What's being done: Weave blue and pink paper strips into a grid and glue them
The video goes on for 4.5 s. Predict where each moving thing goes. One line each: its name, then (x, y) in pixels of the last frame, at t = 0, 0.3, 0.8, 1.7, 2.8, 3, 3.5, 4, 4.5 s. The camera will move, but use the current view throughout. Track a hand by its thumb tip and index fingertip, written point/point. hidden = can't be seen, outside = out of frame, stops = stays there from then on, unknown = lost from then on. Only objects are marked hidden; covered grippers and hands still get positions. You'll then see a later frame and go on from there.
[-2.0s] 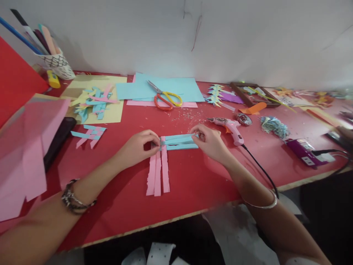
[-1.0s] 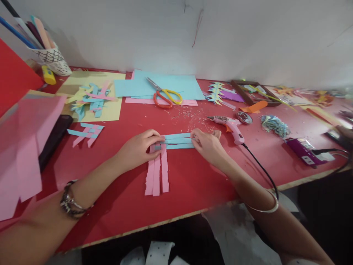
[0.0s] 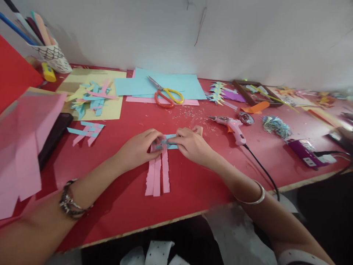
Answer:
woven blue and pink paper strips: (165, 151) (165, 151) (165, 151) (165, 150) (175, 161) (173, 160) (168, 150) (169, 151) (170, 153)
left hand: (162, 149)/(163, 144) (163, 149)/(163, 142) (164, 149)/(164, 141) (155, 138)/(153, 135) (170, 152)/(170, 148) (169, 155)/(169, 152) (164, 143)/(162, 136) (162, 142)/(168, 137) (163, 144)/(169, 139)
right hand: (181, 141)/(167, 146) (184, 142)/(171, 147) (193, 140)/(184, 147) (197, 135)/(190, 141) (172, 146)/(174, 151) (169, 146)/(170, 151) (181, 142)/(180, 137) (179, 144)/(177, 152) (180, 143)/(178, 153)

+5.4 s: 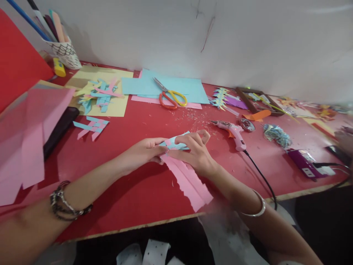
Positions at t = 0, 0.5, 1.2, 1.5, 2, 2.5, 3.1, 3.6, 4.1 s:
woven blue and pink paper strips: (176, 158) (174, 156) (175, 156) (176, 152) (158, 148) (153, 162) (156, 162) stops
left hand: (172, 147)/(175, 149) (169, 142)/(164, 158) (169, 143)/(166, 157) (170, 144)/(169, 154) (151, 150)/(146, 154) (133, 158)/(128, 159) (139, 157)/(147, 148) (136, 158)/(148, 151) (138, 152)/(148, 152)
right hand: (174, 148)/(168, 155) (179, 150)/(171, 156) (180, 151)/(173, 156) (184, 143)/(172, 139) (189, 139)/(181, 136) (181, 146)/(175, 144) (165, 150)/(148, 154) (163, 148)/(151, 151) (163, 150)/(152, 152)

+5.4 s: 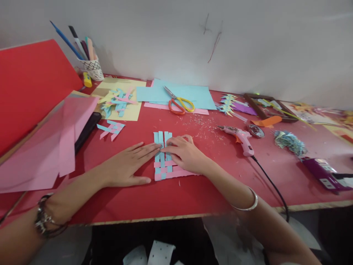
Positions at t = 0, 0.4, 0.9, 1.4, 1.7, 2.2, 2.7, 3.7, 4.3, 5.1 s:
left hand: (153, 180)/(161, 149) (153, 192)/(167, 165) (157, 197)/(168, 174) (156, 197)/(167, 176) (156, 196)/(168, 176) (156, 195)/(169, 175) (157, 198)/(170, 176) (155, 198)/(165, 176) (154, 196)/(164, 175) (153, 195)/(162, 177)
right hand: (172, 153)/(161, 154) (176, 145)/(166, 134) (172, 153)/(167, 141) (170, 153)/(164, 133) (167, 151)/(164, 130) (171, 142)/(167, 130) (167, 144)/(164, 129) (178, 171)/(171, 152) (172, 180)/(168, 172) (167, 182)/(161, 163)

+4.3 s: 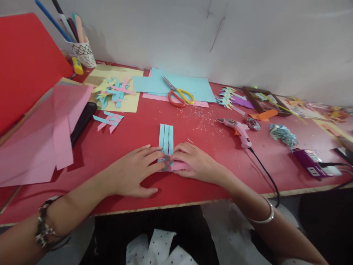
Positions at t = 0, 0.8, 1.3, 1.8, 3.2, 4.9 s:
pink hot glue gun: (239, 128) (239, 128) (239, 128) (239, 128) (246, 126) (207, 158)
left hand: (157, 187)/(166, 167) (156, 186)/(164, 168) (158, 187)/(165, 167) (164, 184)/(167, 169) (158, 154)/(157, 164) (156, 151)/(158, 164)
right hand: (174, 171)/(170, 163) (170, 173)/(163, 155) (170, 173)/(164, 159) (191, 161)/(185, 164) (244, 138)/(242, 135) (215, 167)/(213, 166)

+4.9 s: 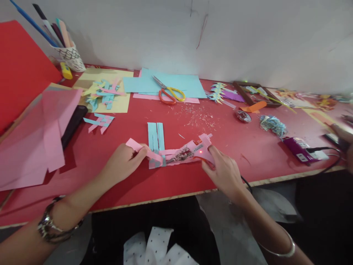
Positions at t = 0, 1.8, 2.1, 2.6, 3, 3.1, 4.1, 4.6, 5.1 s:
pink hot glue gun: (197, 151) (243, 135) (213, 116) (207, 120) stops
right hand: (205, 159)/(204, 158) (233, 147)/(247, 151) (213, 127)/(217, 128) (158, 167)/(155, 145) (192, 148)/(186, 145) (194, 150)/(189, 148) unknown

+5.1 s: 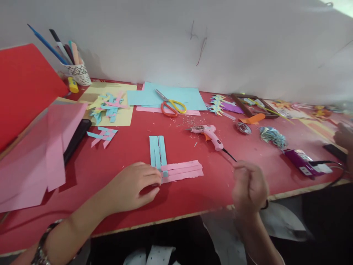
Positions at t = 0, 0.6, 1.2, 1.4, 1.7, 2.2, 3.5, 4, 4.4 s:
left hand: (157, 185)/(159, 190) (156, 185)/(163, 184) (156, 185)/(163, 184) (157, 184)/(163, 185) (157, 185)/(163, 186) (156, 185)/(163, 186) (160, 173)/(161, 167) (169, 166)/(163, 158) (165, 161)/(160, 159)
right hand: (240, 169)/(229, 167) (177, 200)/(174, 182) (189, 193)/(191, 178) (197, 188)/(196, 177) (205, 183)/(203, 174) (195, 186)/(193, 176) (193, 157)/(187, 161) (190, 151)/(183, 151) (187, 152)/(181, 150)

